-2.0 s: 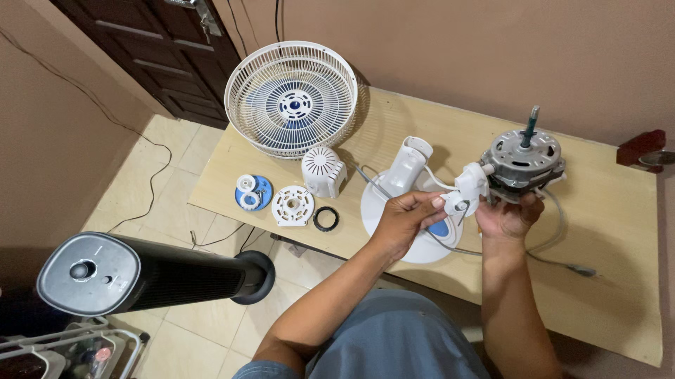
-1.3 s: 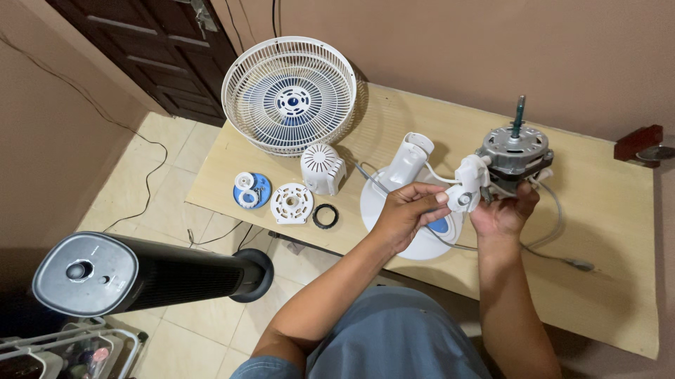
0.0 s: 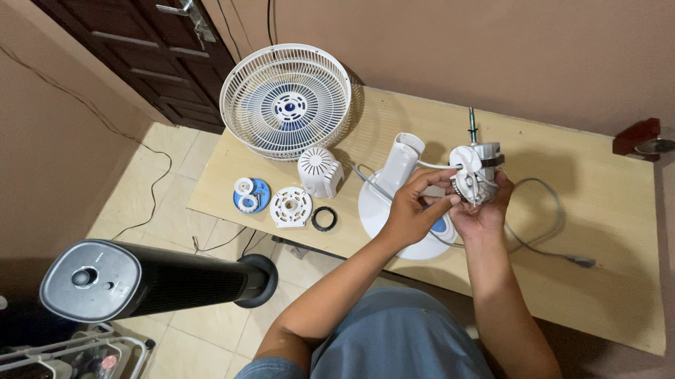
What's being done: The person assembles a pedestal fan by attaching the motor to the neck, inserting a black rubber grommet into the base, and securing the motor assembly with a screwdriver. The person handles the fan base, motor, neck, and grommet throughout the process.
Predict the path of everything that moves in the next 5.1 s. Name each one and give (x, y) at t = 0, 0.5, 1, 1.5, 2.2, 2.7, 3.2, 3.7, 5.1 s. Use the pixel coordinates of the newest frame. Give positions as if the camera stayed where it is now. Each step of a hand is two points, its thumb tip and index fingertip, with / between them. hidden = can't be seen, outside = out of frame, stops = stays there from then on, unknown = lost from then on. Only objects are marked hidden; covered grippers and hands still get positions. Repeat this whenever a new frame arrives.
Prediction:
metal fan motor with white bracket: (477, 171) (473, 171) (479, 167) (486, 152) (475, 147) (487, 145) (508, 134) (525, 142) (513, 156)
white fan base with neck: (406, 211) (406, 211) (406, 211) (406, 211) (413, 212) (422, 211) (414, 216) (404, 228) (388, 205)
left hand: (456, 201)/(457, 171) (462, 202)/(453, 168) (444, 195)/(444, 170) (422, 194)/(419, 181) (399, 225)/(355, 214) (420, 191)/(389, 164) (428, 176)/(402, 151) (444, 174)/(424, 149) (435, 171)/(426, 150)
right hand: (505, 169)/(478, 158) (499, 173)/(473, 160) (501, 169)/(483, 159) (505, 157)/(494, 143) (494, 146)/(471, 136) (512, 146)/(488, 133) (532, 136)/(508, 120) (546, 142)/(527, 139) (514, 150)/(525, 161)

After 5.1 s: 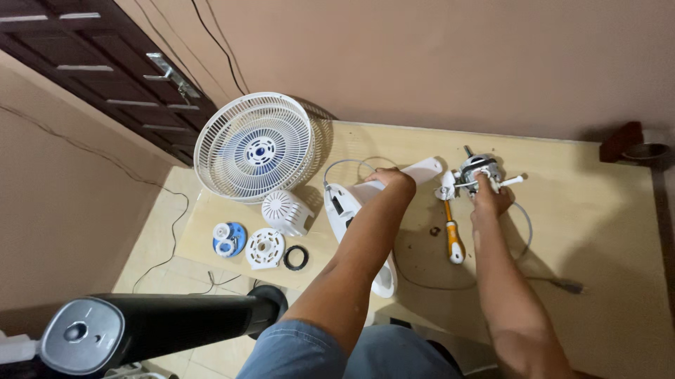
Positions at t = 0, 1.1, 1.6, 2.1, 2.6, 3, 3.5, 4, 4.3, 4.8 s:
white fan base with neck: (359, 234) (357, 224) (347, 222) (352, 229) (351, 230) (355, 235) (361, 247) (370, 252) stops
black ring grommet: (296, 258) (296, 258) (296, 258) (296, 258) (291, 255) (313, 250) (354, 239) (359, 245) (360, 246) (356, 252)
left hand: (401, 197)/(392, 175) (423, 208)/(418, 179) (395, 239)/(347, 204) (344, 274)/(314, 248) (297, 270)/(292, 265) (296, 255)/(309, 248) (359, 250)/(342, 230) (369, 256)/(346, 235) (370, 257)/(347, 237) (365, 268)/(343, 242)
right hand: (478, 168)/(496, 176) (479, 170)/(485, 178) (482, 171)/(487, 189) (423, 202)/(435, 192) (372, 229)/(379, 216) (383, 237)/(387, 225) (391, 243)/(393, 231) (398, 248)/(399, 237) (400, 250)/(401, 240) (403, 256)/(407, 247)

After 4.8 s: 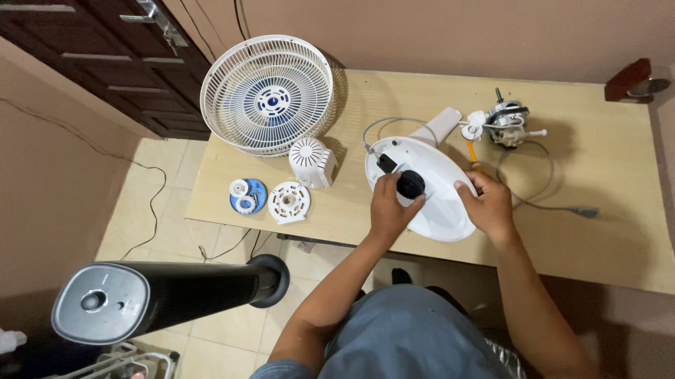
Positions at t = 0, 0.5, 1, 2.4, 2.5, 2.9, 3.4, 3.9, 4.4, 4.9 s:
left hand: (421, 198)/(400, 174) (418, 186)/(393, 177) (412, 197)/(404, 170) (419, 191)/(396, 171) (419, 192)/(396, 170) (418, 187)/(393, 177) (416, 195)/(401, 169) (417, 183)/(394, 183) (419, 185)/(393, 175) (418, 199)/(402, 169)
right hand: (458, 184)/(459, 176) (465, 194)/(466, 187) stops

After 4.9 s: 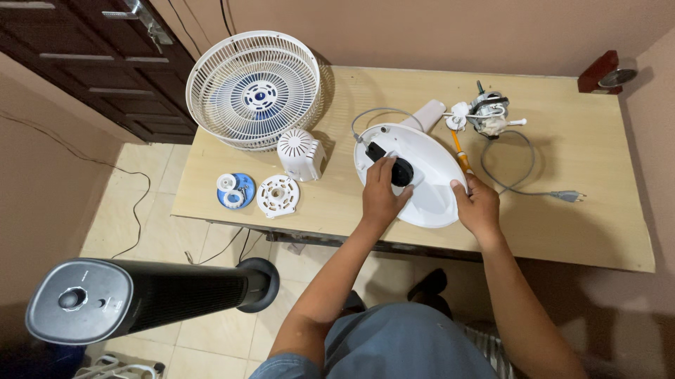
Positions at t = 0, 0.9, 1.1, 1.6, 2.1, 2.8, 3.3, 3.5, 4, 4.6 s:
left hand: (409, 189)/(393, 161) (414, 182)/(387, 161) (413, 183)/(390, 158) (397, 163)/(393, 178) (411, 174)/(386, 172) (406, 186)/(397, 160) (409, 171)/(384, 171) (409, 168)/(387, 177) (414, 174)/(390, 169) (385, 159)/(405, 184)

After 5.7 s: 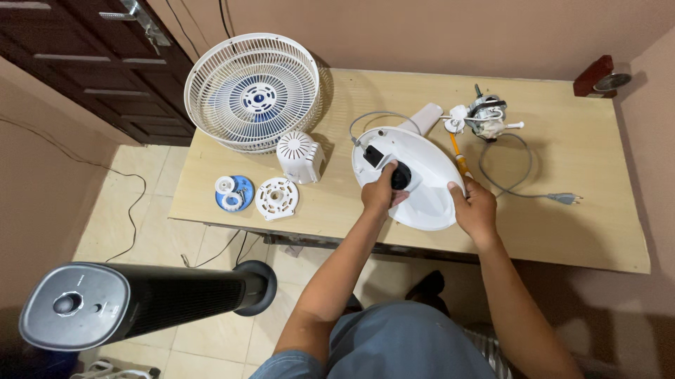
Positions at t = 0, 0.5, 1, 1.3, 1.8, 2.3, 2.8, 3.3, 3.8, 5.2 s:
left hand: (394, 162)/(398, 182) (388, 169)/(402, 188) (398, 164)/(394, 181) (401, 164)/(395, 178) (410, 173)/(391, 184) (409, 188)/(386, 164) (407, 176)/(384, 179) (411, 181)/(385, 173) (396, 188)/(399, 164) (407, 179)/(384, 181)

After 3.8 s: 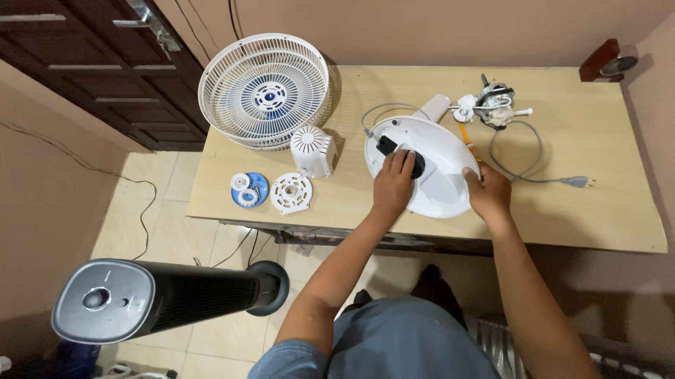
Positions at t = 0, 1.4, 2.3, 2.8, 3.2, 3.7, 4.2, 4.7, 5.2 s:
left hand: (409, 175)/(411, 151) (419, 166)/(396, 170) (409, 160)/(397, 173) (414, 176)/(411, 150) (408, 160)/(391, 168) (421, 168)/(395, 163) (422, 171)/(393, 157) (421, 166)/(396, 165) (419, 179)/(406, 149)

